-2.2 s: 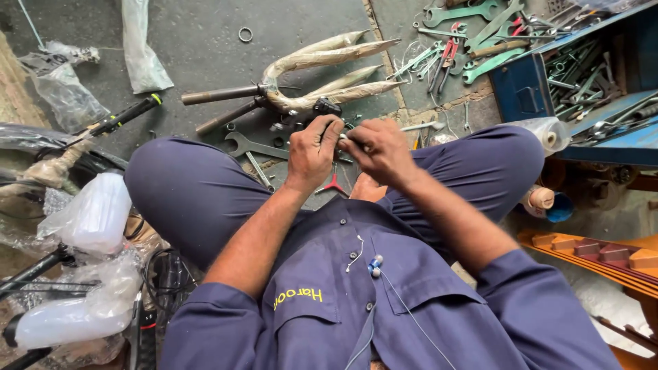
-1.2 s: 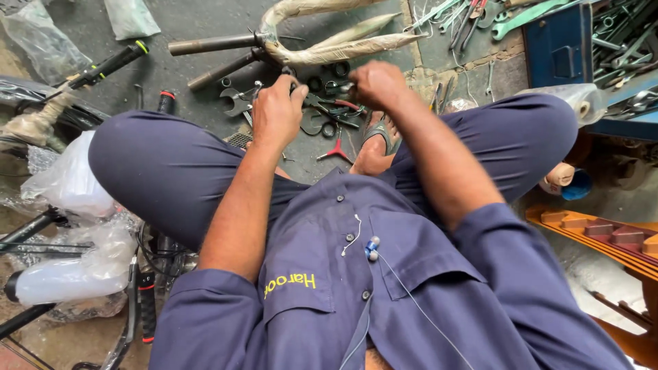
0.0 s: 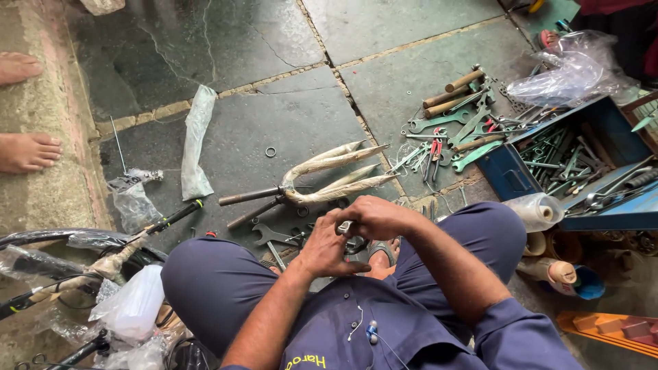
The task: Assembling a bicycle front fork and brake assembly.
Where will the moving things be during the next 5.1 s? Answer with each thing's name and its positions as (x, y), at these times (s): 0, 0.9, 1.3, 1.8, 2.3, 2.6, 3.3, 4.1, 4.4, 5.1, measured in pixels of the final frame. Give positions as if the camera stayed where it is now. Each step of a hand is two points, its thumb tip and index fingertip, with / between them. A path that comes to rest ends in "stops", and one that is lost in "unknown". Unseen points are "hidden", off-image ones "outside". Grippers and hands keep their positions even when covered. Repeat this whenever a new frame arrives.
black bicycle brake caliper: (350, 238) (338, 213) (341, 216) (342, 215) (342, 216) (343, 219) (345, 219) (344, 222) stops
silver socket wrench: (347, 226) (389, 178) (365, 195) (367, 201) (372, 202) (374, 200) (398, 200) (397, 210) stops
left hand: (363, 266)/(361, 216) (323, 215)/(344, 198) (323, 210)/(349, 205) (325, 207)/(350, 207) (325, 206)/(350, 209) (326, 206)/(351, 211) (332, 211)/(337, 229) (340, 216)/(339, 231) stops
right hand: (349, 238)/(340, 232) (377, 171)/(372, 179) (358, 194)/(356, 186) (378, 193)/(356, 187) (376, 195)/(354, 186) (367, 202)/(356, 190) (374, 201)/(364, 198) (362, 212)/(370, 210) (362, 211)/(370, 209) (364, 212)/(376, 214)

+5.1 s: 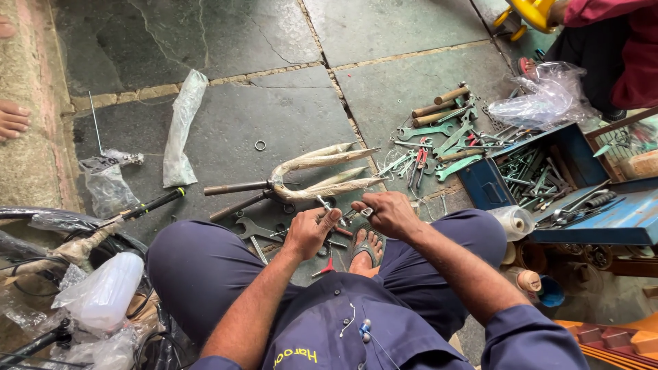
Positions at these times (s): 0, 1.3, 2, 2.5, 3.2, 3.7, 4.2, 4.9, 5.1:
black bicycle brake caliper: (339, 218) (330, 199) (294, 183) (290, 181) (294, 183) (318, 197) (312, 201) (310, 195) (315, 198)
silver socket wrench: (391, 209) (384, 196) (344, 211) hidden hidden (345, 220) stops
red-handled pliers: (337, 236) (337, 236) (337, 236) (337, 236) (330, 223) (356, 172) (344, 187) (342, 185) (339, 185)
left hand: (339, 211)/(332, 227) (308, 188)/(336, 201) (284, 181)/(307, 181) (270, 184)/(289, 176) (278, 183)/(295, 176) (304, 183)/(327, 200) (300, 181)/(323, 201) (328, 196)/(318, 188) (333, 199)/(310, 184)
right hand: (359, 206)/(370, 208) (372, 189)/(377, 190) (343, 212)/(346, 208) (347, 229)/(345, 227) (343, 233)/(342, 233) (375, 209)/(368, 193) (364, 213)/(364, 197) (359, 215)/(369, 212) (358, 215)/(368, 214)

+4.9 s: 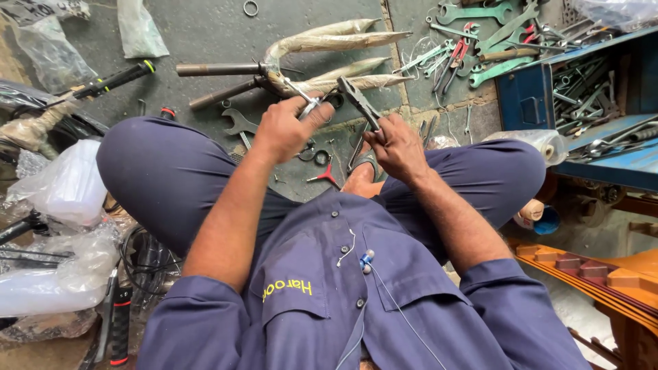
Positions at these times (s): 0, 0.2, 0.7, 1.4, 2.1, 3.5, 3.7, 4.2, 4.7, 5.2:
black bicycle brake caliper: (311, 106) (316, 109) (291, 78) (305, 93) (322, 101) (336, 112) (339, 118) (339, 103) (334, 108) (350, 117)
silver socket wrench: (357, 149) (357, 149) (357, 149) (354, 135) (368, 132) (365, 138) (364, 117) (352, 136) (366, 131) (377, 123)
red-handled pliers: (363, 106) (358, 106) (331, 140) (321, 165) stops
left hand: (335, 113)/(322, 96) (340, 115)/(310, 88) (301, 85)/(292, 72) (292, 95)/(307, 87) (287, 91)/(333, 91) (330, 107)/(339, 105) (340, 116)/(343, 109) (331, 107)/(345, 84) (334, 111)/(343, 93) (348, 129)/(359, 109)
right hand: (366, 135)/(379, 132) (364, 134)/(377, 134) (329, 162)/(339, 159) (355, 140)/(357, 140) (371, 137)/(371, 128) (363, 120)/(388, 105) (361, 124)/(388, 91) (357, 130)/(361, 137) (374, 127)/(412, 102) (376, 128)/(390, 113)

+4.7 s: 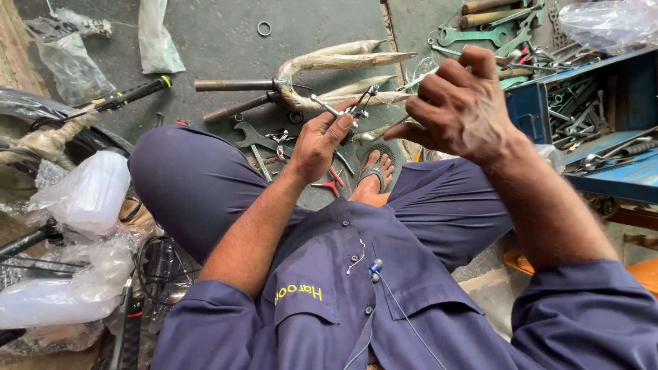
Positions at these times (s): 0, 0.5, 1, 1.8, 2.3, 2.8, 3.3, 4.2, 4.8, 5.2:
black bicycle brake caliper: (350, 116) (365, 125) (358, 115) (347, 124) (348, 130) (351, 136) (344, 129) (341, 141) (347, 152) (346, 140)
silver socket wrench: (396, 125) (407, 120) (412, 124) (365, 143) (402, 131) (403, 128) (371, 141) (399, 141) (397, 146) (374, 145)
left hand: (350, 119)/(358, 103) (363, 136)/(373, 118) (351, 123)/(362, 97) (336, 125)/(352, 105) (345, 128)/(353, 118) (346, 139)/(357, 129) (330, 126)/(348, 112) (346, 139)/(353, 129) (355, 154)/(360, 146) (342, 138)/(360, 127)
right hand: (388, 134)/(425, 110) (388, 136)/(402, 122) (387, 139)/(409, 124) (359, 137)/(358, 151) (374, 145)/(406, 123) (373, 146)/(405, 124) (357, 138)/(360, 145) (378, 152)/(405, 134) (377, 157)/(402, 137) (360, 144)/(361, 149)

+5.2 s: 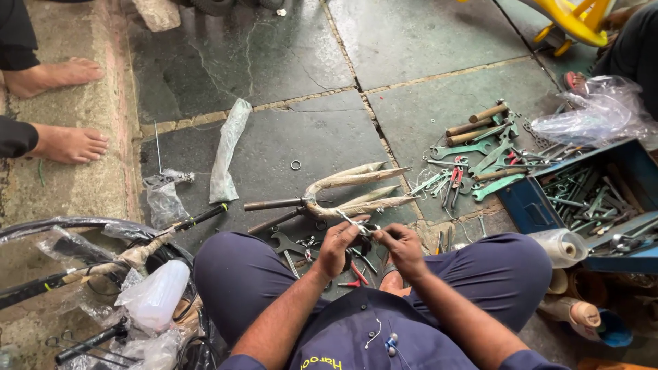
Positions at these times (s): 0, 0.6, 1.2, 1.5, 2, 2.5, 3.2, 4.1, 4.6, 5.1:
black bicycle brake caliper: (360, 231) (359, 233) (356, 235) (363, 236) (362, 230) (351, 212) (364, 254) (346, 224) (360, 250) (356, 245)
silver socket wrench: (382, 233) (388, 220) (384, 236) (390, 224) (399, 226) (390, 210) (375, 246) (369, 245) (379, 243) (364, 248)
left hand: (356, 229)/(371, 221) (356, 229)/(370, 222) (346, 226)/(366, 220) (358, 233)/(373, 223) (356, 230)/(370, 216) (330, 210)/(356, 197) (380, 271)/(384, 247) (355, 224)/(347, 211) (377, 283)/(371, 243) (377, 277)/(372, 232)
right hand: (375, 235)/(378, 240) (379, 233)/(395, 216) (375, 235)/(382, 236) (380, 234)/(396, 223) (376, 235)/(391, 229) (383, 219)/(370, 226) (381, 258)/(372, 244) (367, 245)/(367, 248) (376, 262)/(389, 252) (375, 251)/(362, 232)

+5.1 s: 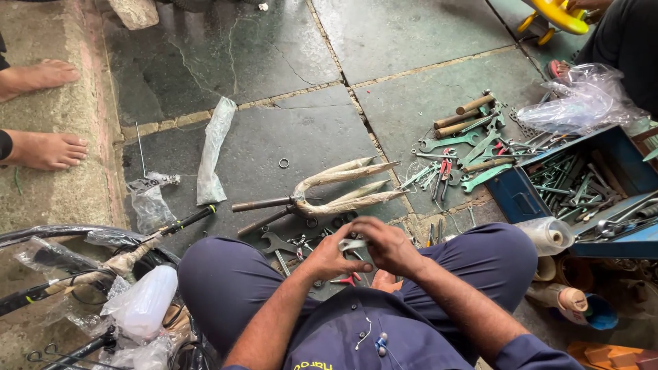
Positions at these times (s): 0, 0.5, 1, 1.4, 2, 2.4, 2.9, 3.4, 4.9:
black bicycle brake caliper: (347, 243) (342, 233) (334, 223) (329, 214) (323, 213) (322, 213) (324, 215) (329, 215) (335, 219)
silver socket wrench: (355, 245) (356, 225) (371, 232) (392, 197) (392, 202) (384, 207) (375, 222) (372, 232) (401, 222)
left hand: (369, 273)/(362, 228) (328, 210)/(352, 213) (330, 211)/(338, 207) (345, 217)/(346, 212) (346, 218)/(343, 212) (336, 215)/(335, 211) (336, 215)/(335, 213) (339, 217)/(341, 219) (353, 225)/(351, 227)
right hand: (366, 247)/(352, 229) (354, 225)/(351, 212) (352, 231)/(352, 228) (348, 228)/(366, 224) (347, 230)/(356, 229) (344, 229)/(352, 228) (344, 232)/(351, 233) (345, 232)/(349, 234) (352, 242)/(367, 242)

